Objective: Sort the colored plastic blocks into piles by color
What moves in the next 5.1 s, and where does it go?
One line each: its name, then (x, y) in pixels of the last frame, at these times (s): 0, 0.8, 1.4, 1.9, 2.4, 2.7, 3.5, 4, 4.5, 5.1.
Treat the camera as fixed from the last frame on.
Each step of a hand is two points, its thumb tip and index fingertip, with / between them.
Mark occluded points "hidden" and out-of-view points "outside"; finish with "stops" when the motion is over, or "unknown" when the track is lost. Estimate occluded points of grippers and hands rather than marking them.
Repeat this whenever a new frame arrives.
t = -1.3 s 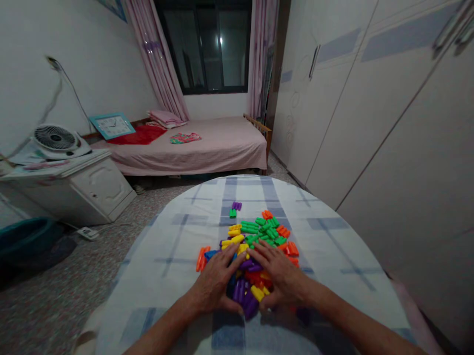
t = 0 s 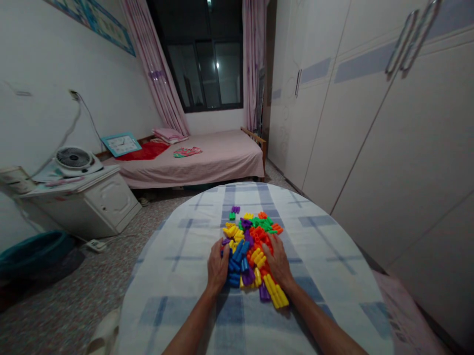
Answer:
pile of colored plastic blocks: (252, 251) (252, 259) (249, 238) (250, 242) (250, 247) (250, 247) (247, 253) (249, 253) (248, 254) (247, 246)
left hand: (226, 245)/(224, 238) (234, 318)/(233, 265) (246, 237)/(243, 230) (225, 215)/(224, 213) (241, 202)/(239, 211) (251, 208)/(246, 216) (206, 249)/(207, 238) (236, 232)/(235, 226) (236, 316)/(234, 264) (238, 235)/(235, 226)
right hand: (264, 244)/(266, 234) (282, 317)/(275, 264) (251, 238)/(252, 225) (279, 216)/(278, 211) (288, 224)/(286, 221) (286, 224)/(283, 222) (279, 228)/(279, 221) (257, 229)/(255, 220) (268, 307)/(254, 261) (245, 239)/(241, 232)

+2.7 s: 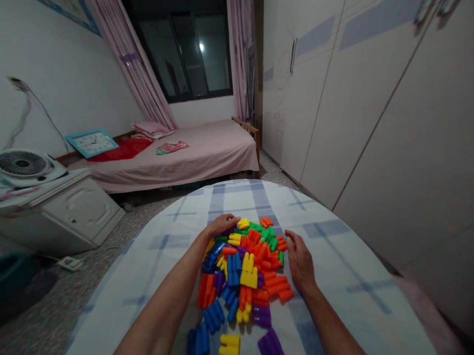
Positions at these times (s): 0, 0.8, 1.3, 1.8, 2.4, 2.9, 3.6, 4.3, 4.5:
pile of colored plastic blocks: (242, 271) (239, 281) (240, 282) (239, 291) (238, 274) (243, 268) (242, 286) (241, 292) (243, 293)
left hand: (242, 218)/(237, 227) (182, 283)/(184, 265) (221, 257)/(221, 246) outside/(217, 315) (223, 263)/(221, 248) (199, 228)/(203, 223) (230, 226)/(236, 223) (199, 274)/(202, 261) (211, 256)/(216, 247)
right hand: (288, 239)/(284, 233) (279, 243)/(278, 232) (249, 251)/(247, 236) outside/(245, 310) (233, 269)/(228, 257) (268, 214)/(266, 211) (238, 227)/(233, 224) (269, 250)/(264, 240) (249, 248)/(245, 240)

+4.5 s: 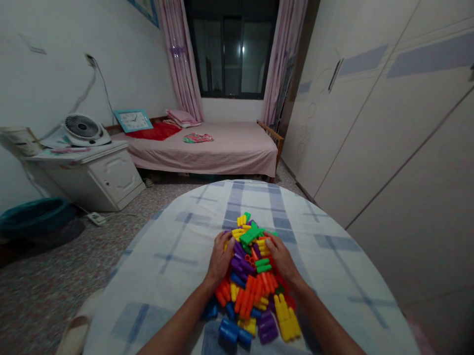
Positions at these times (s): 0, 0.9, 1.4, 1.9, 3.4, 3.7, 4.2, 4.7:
pile of colored plastic blocks: (252, 276) (250, 254) (250, 259) stops
left hand: (232, 238)/(234, 233) (253, 305)/(250, 260) (191, 314)/(186, 288) (156, 326)/(148, 301) (158, 324)/(150, 300) stops
right hand: (266, 239)/(261, 233) (262, 288)/(274, 260) (299, 344)/(302, 316) (299, 340)/(302, 314) (299, 334)/(300, 309) stops

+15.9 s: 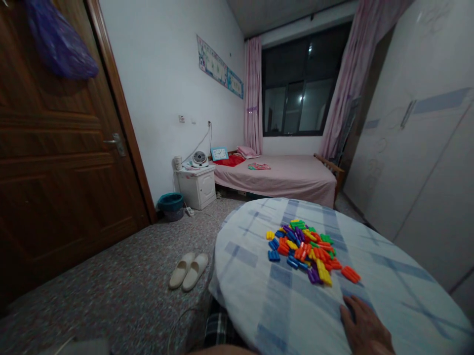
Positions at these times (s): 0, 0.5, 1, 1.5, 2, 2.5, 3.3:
right hand: (344, 305)/(344, 297) (344, 307)/(344, 298) (345, 308)/(343, 299) (345, 308)/(342, 298) (343, 308)/(337, 300) (343, 309)/(339, 297) (307, 278)/(309, 265)

